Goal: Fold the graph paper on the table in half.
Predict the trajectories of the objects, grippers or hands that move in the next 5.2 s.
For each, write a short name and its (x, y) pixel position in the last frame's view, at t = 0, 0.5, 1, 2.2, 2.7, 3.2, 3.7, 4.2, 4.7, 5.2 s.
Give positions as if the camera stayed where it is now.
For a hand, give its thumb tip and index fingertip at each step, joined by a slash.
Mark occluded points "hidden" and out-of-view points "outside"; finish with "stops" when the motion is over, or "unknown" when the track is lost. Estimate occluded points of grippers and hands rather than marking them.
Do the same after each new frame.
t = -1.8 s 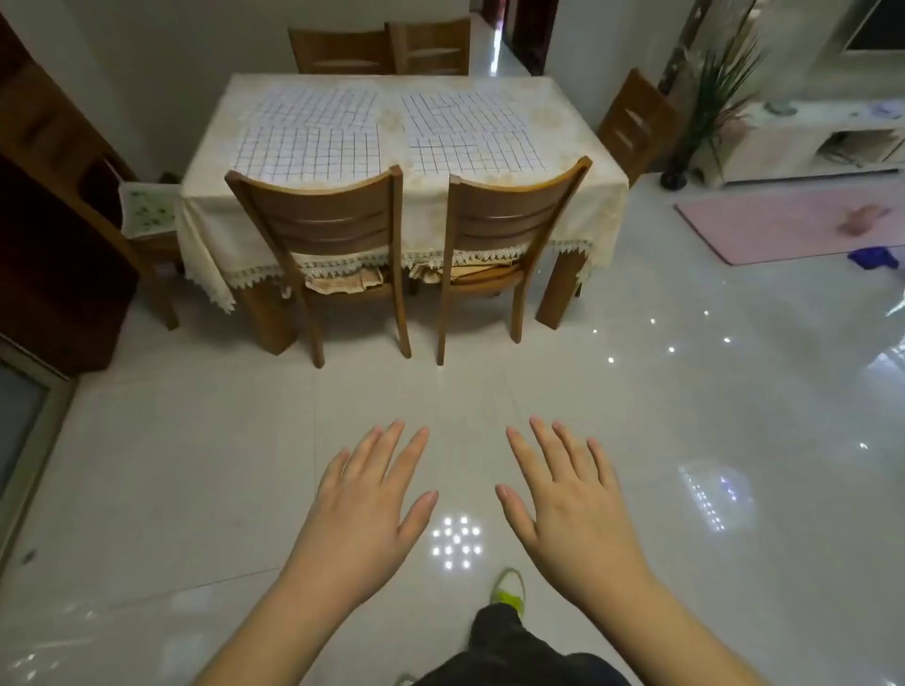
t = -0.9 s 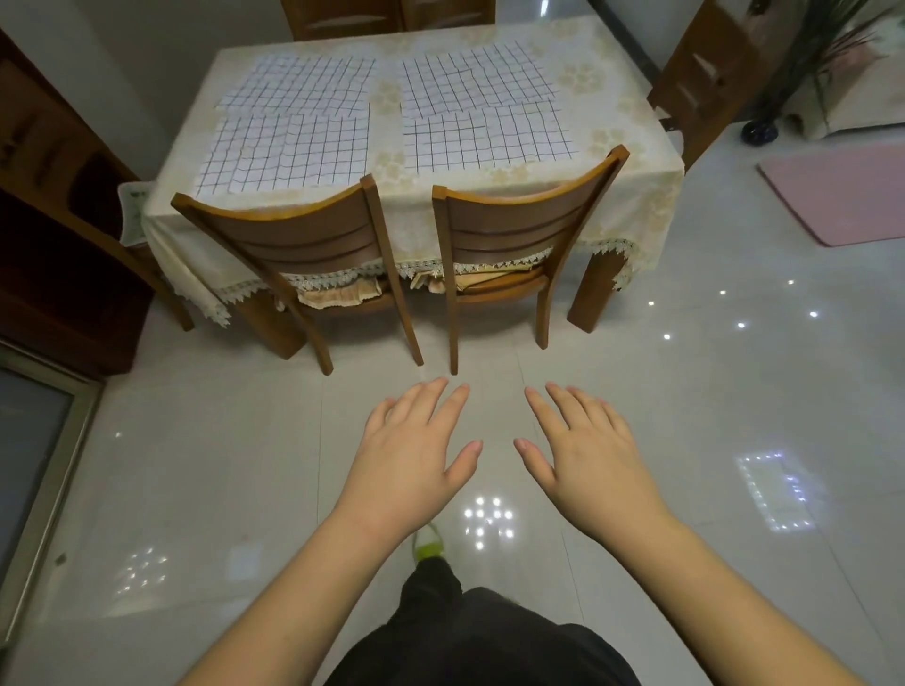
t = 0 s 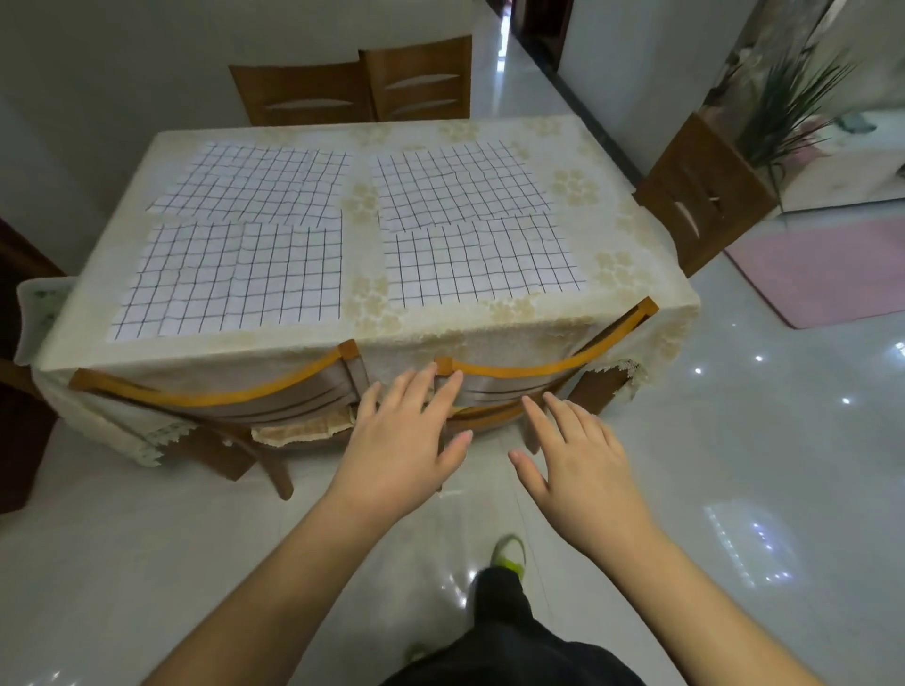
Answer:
white grid-patterned sheet: (481, 259) (481, 259) (481, 259) (479, 262) (475, 265) (481, 266) (497, 262) (493, 225) (458, 192) (445, 235)
left hand: (468, 427)/(458, 367) (492, 300)/(472, 270) (443, 262)/(434, 239) (453, 244)/(478, 231) (464, 230)/(484, 234) (476, 237)/(488, 239) (473, 230)/(484, 231) (467, 176)/(473, 173) (397, 138)/(399, 142) (370, 254)/(374, 252)
right hand: (514, 451)/(532, 407) (530, 309)/(537, 293) (471, 276)/(485, 268) (486, 280)/(499, 283) (490, 284)/(496, 288) (501, 287)/(505, 285) (533, 285)/(530, 271) (558, 197)/(557, 199) (544, 176)/(531, 171) (511, 277)/(498, 268)

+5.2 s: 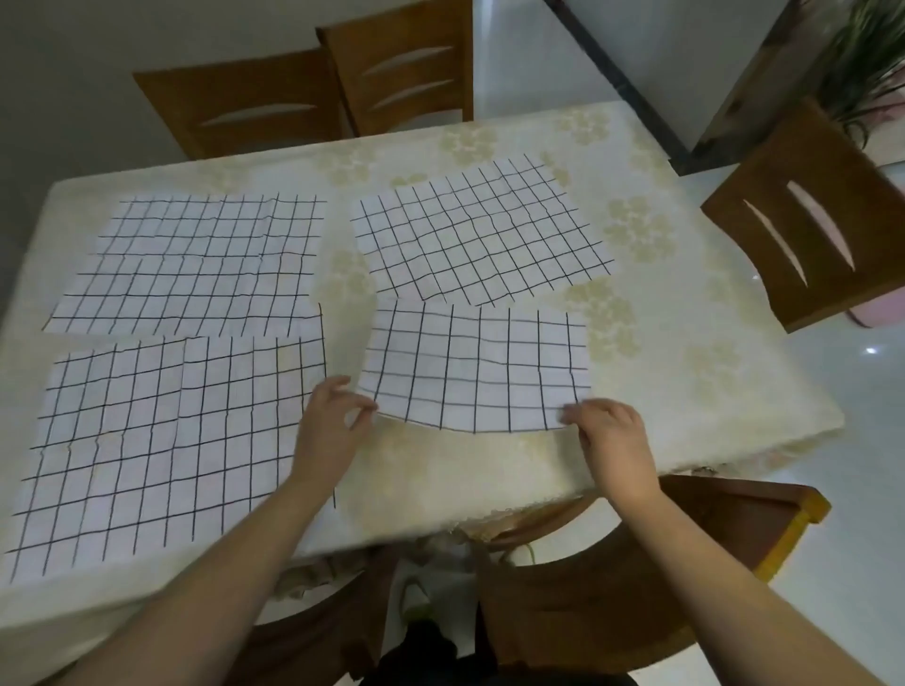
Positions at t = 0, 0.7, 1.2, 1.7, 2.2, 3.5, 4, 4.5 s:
white grid-patterned sheet: (478, 365) (472, 396) (467, 403) (477, 414) (461, 420) (442, 436) (426, 428) (430, 436)
left hand: (369, 415)/(376, 411) (367, 444)/(351, 430) (419, 461)/(421, 463) (464, 455)/(437, 480) (402, 435)/(403, 457) (372, 423)/(364, 416) (367, 434)/(367, 413) (356, 439)/(355, 435)
right hand: (585, 434)/(564, 421) (524, 421)/(510, 410) (487, 337)/(481, 323) (465, 343)/(481, 341) (488, 371)/(504, 359) (494, 406)/(499, 401) (482, 405)/(478, 390) (499, 411)/(506, 410)

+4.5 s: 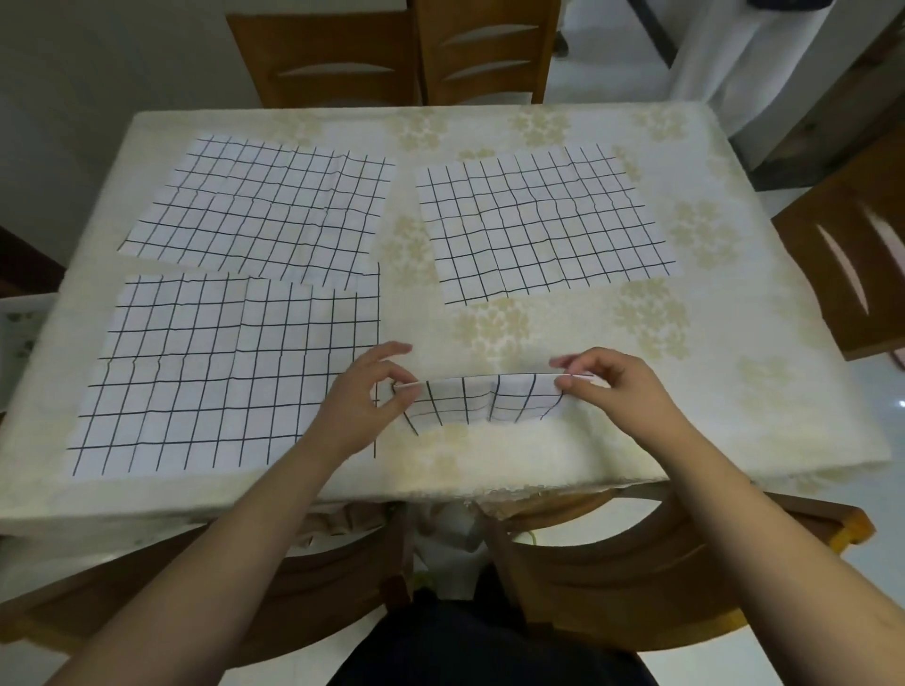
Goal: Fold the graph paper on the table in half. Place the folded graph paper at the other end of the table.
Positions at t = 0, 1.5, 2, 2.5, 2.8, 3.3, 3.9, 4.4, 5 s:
white grid-patterned sheet: (488, 397) (530, 443) (526, 438) (504, 395) (496, 407) (485, 414) (466, 445) (498, 478) (607, 558)
left hand: (417, 390)/(416, 386) (529, 400)/(525, 396) (506, 448)/(499, 433) (470, 409)/(457, 395) (471, 381)/(454, 372) (429, 387)/(437, 389) (410, 435)/(407, 425) (440, 439)/(446, 448) (543, 501)/(546, 515)
right hand: (559, 384)/(565, 384) (574, 386)/(557, 397) (545, 394)/(563, 406) (552, 399)/(556, 382) (537, 422)/(522, 410) (544, 395)/(557, 429) (530, 431)/(537, 480) (571, 476)/(550, 500) (696, 584)/(679, 600)

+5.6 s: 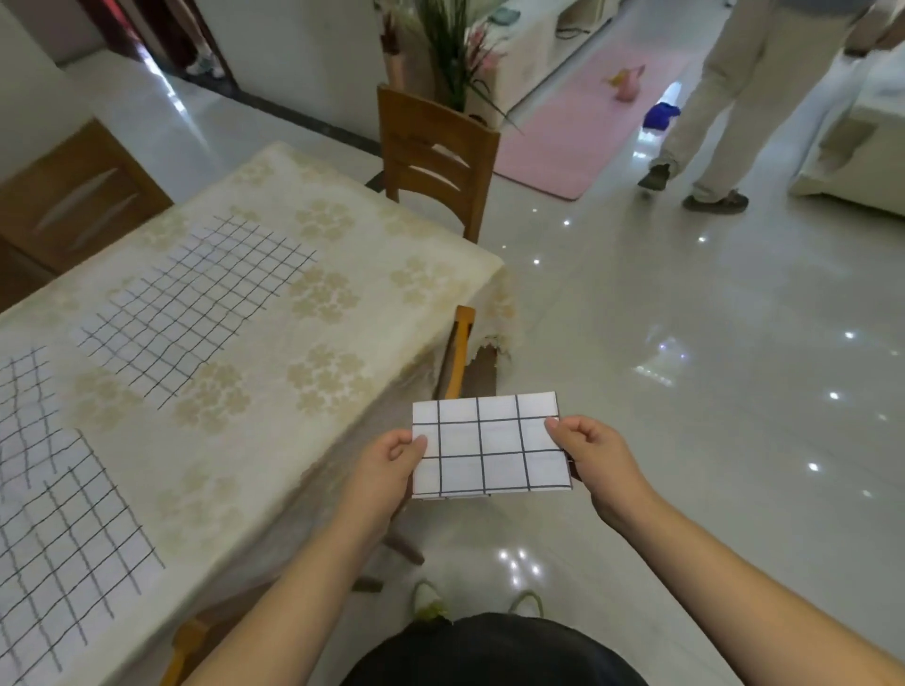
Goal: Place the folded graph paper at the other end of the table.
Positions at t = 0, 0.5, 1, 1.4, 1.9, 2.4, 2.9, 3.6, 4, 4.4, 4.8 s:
white grid-patterned sheet: (489, 446) (533, 393) (574, 322) (632, 267) (643, 192) (595, 129) (564, 91) (530, 48) (480, 38) (430, 31) (387, 31)
left hand: (425, 441)/(431, 449) (485, 369)/(483, 377) (528, 298)/(524, 305) (583, 255)/(586, 259) (597, 189)/(602, 190) (557, 123)/(560, 125) (527, 95)/(530, 95) (501, 54)/(504, 56) (456, 43)/(460, 43) (409, 37)/(411, 38) (372, 42)/(374, 44)
right hand: (547, 422)/(545, 436) (589, 385)/(584, 397) (630, 324)/(629, 329) (684, 259)/(685, 263) (693, 186)/(691, 182) (636, 119)/(635, 118) (598, 77)/(596, 77) (555, 34)/(553, 34) (501, 26)/(500, 27) (446, 18)/(445, 20) (395, 15)/(394, 19)

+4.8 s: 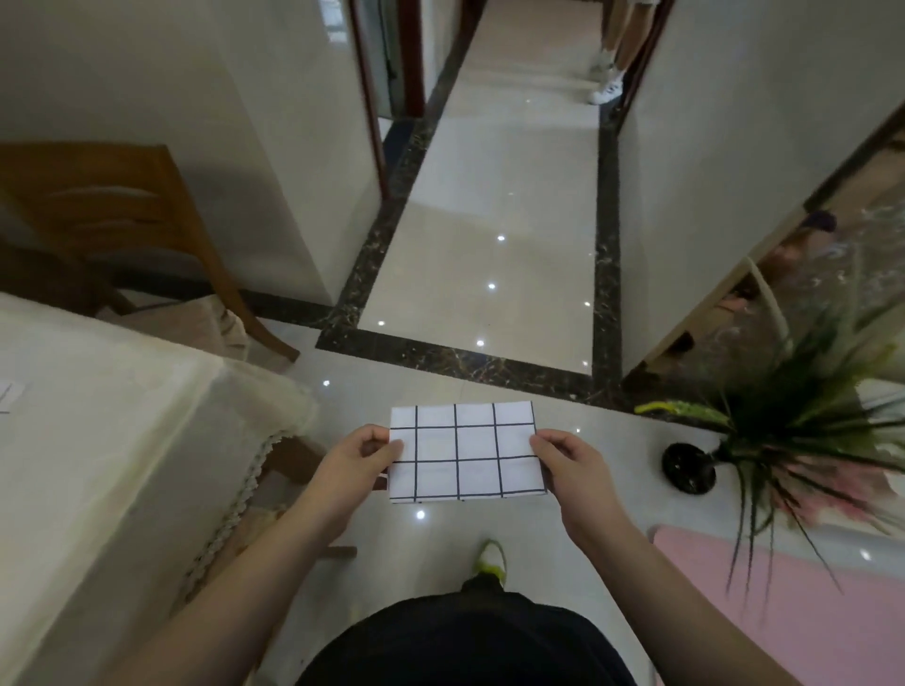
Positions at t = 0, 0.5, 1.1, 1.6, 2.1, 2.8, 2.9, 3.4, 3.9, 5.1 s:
white grid-patterned sheet: (465, 451) (388, 383) (241, 370) (187, 390) (162, 408) (162, 407) (166, 406) (175, 413) (168, 416) (166, 410)
left hand: (399, 444)/(404, 447) (324, 385)/(329, 387) (158, 391)/(165, 393) (110, 419)/(119, 419) (83, 431)/(89, 433) (103, 428)/(77, 420) (116, 416)/(86, 401) (136, 414)/(101, 415) (139, 426)/(68, 420) (66, 378)/(31, 387)
right hand: (534, 440)/(528, 438) (439, 344)/(436, 342) (261, 310)/(257, 312) (184, 323)/(186, 327) (156, 340)/(158, 342) (123, 353)/(124, 356) (119, 368)/(109, 370) (139, 379)/(136, 369) (143, 375)/(142, 365) (69, 304)/(46, 307)

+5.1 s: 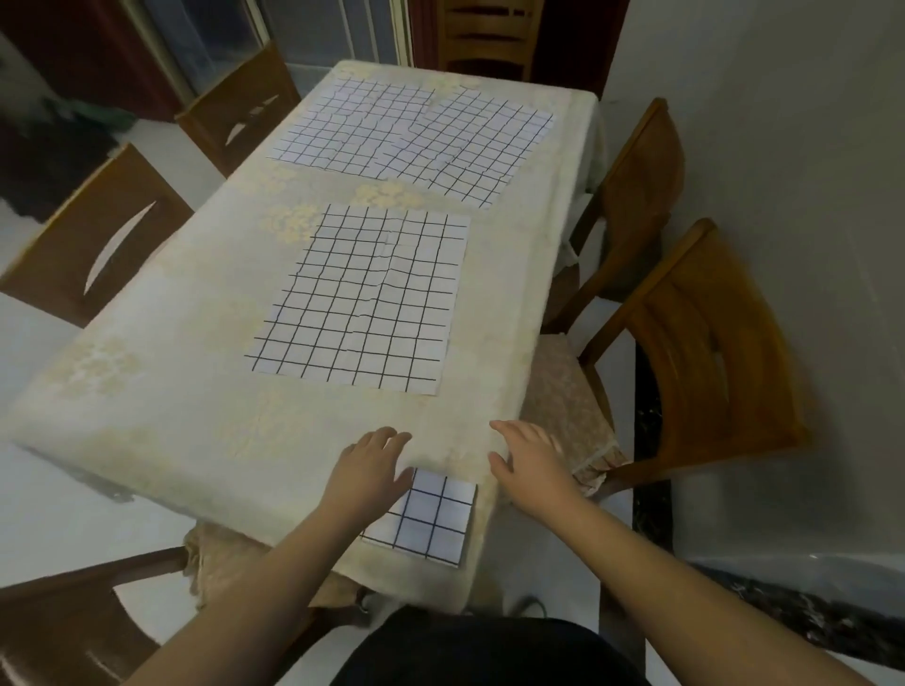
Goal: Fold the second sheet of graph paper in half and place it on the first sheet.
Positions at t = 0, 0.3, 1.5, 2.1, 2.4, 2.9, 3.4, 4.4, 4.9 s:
white grid-patterned sheet: (369, 294) (369, 294) (380, 303) (380, 306) (381, 306) (384, 302) (384, 291) (381, 292) (370, 328)
left hand: (412, 464)/(408, 428) (408, 472)/(402, 439) (309, 289)/(306, 279) (302, 275)/(298, 286) (295, 277)/(293, 287) (299, 265)/(291, 258) (290, 262)/(295, 249) (264, 245)/(255, 248) (250, 266)/(251, 269)
right hand: (492, 445)/(492, 414) (498, 432)/(494, 402) (434, 298)/(458, 286) (440, 287)/(457, 302) (442, 284)/(458, 292) (445, 281)/(460, 276) (453, 277)/(458, 265) (467, 252)/(477, 251) (468, 278)/(476, 277)

